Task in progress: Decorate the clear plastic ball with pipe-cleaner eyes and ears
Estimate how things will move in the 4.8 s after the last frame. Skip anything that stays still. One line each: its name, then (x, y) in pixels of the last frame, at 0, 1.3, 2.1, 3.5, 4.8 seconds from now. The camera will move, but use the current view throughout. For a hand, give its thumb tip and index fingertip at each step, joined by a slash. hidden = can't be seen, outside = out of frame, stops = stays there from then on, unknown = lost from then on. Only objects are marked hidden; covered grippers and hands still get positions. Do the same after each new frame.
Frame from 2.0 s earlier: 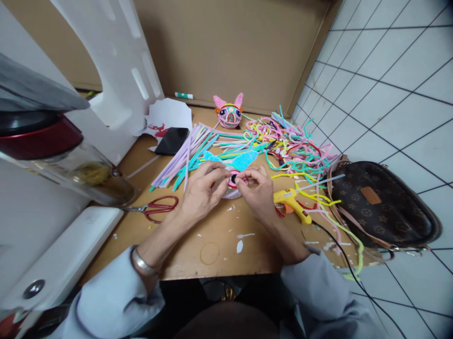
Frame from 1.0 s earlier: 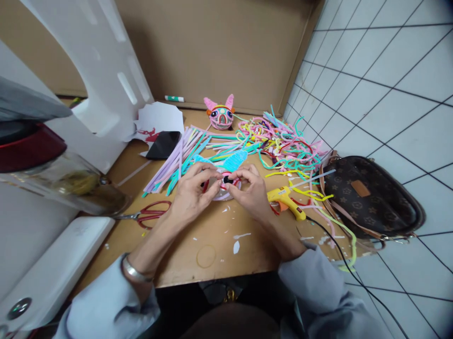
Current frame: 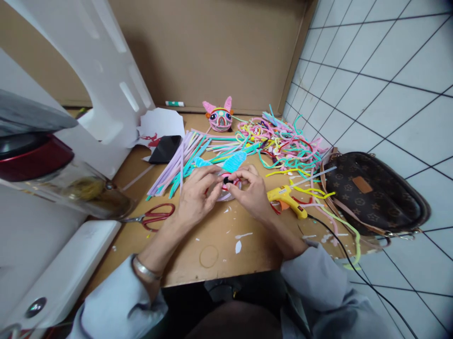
right hand: (227, 185)/(227, 181) (232, 181)/(228, 177) (234, 178)/(234, 176) (235, 178)/(227, 176) (233, 178)/(234, 174)

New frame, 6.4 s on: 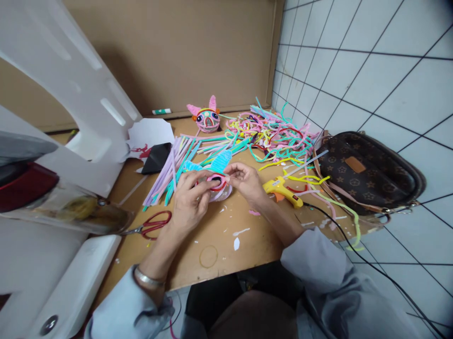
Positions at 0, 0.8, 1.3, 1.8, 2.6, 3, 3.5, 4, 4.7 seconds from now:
pink, red and black pipe-cleaner eye: (217, 181) (218, 181) (218, 181) (218, 181) (215, 180) (213, 180) (211, 179) (208, 178) (204, 177)
yellow hot glue gun: (279, 187) (279, 187) (279, 187) (279, 187) (279, 187) (279, 187) (279, 187) (275, 188) (254, 156)
left hand: (206, 187)/(220, 184) (220, 191)/(223, 180) (224, 193)/(223, 175) (224, 192)/(223, 175) (218, 183)/(218, 178) (216, 181)/(217, 177) (213, 180)/(215, 177) (210, 180)/(212, 177) (205, 176)/(209, 174)
right hand: (222, 179)/(224, 173) (224, 177)/(225, 171) (223, 176)/(224, 172) (222, 176)/(224, 172) (223, 178)/(226, 173) (221, 177)/(224, 172) (242, 170)/(241, 169) (269, 195)/(284, 189) (248, 163)/(259, 156)

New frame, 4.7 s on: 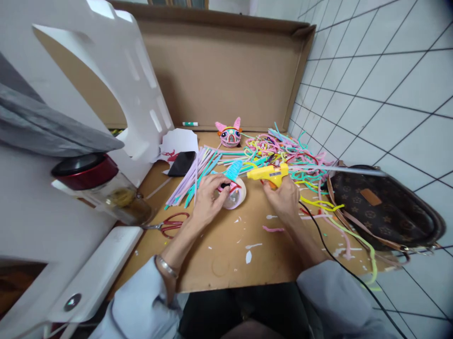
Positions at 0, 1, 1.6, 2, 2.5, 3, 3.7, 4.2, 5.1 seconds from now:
yellow hot glue gun: (273, 174) (267, 179) (267, 178) (266, 178) (276, 179) (288, 201) (293, 202) stops
right hand: (266, 180)/(275, 174) (262, 188)/(268, 184) (260, 188)/(267, 188) (261, 188)/(267, 188) (267, 187)/(273, 187) (283, 200)/(293, 196) (236, 185)/(241, 181) (238, 181)/(241, 181) (235, 185)/(242, 178)

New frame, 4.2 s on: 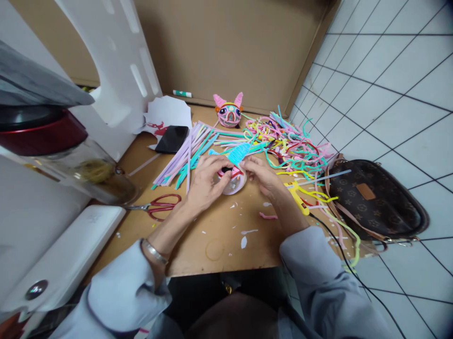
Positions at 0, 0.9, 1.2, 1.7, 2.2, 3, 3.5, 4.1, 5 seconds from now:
pink, red and black pipe-cleaner eye: (228, 170) (228, 171) (229, 171) (231, 171) (233, 172) (234, 173) (234, 173) (237, 172) (234, 174)
left hand: (231, 171)/(234, 169) (232, 172)/(235, 169) (232, 173)/(235, 169) (225, 176)/(235, 167) (228, 176)/(226, 164) (228, 175)/(225, 172) stops
right hand: (240, 165)/(243, 166) (236, 169)/(243, 163) (238, 170)/(244, 163) (241, 171)/(246, 164) (241, 172)/(247, 164) (243, 173)/(248, 165) (243, 173)/(250, 165) (244, 171)/(253, 168) (241, 175)/(239, 174)

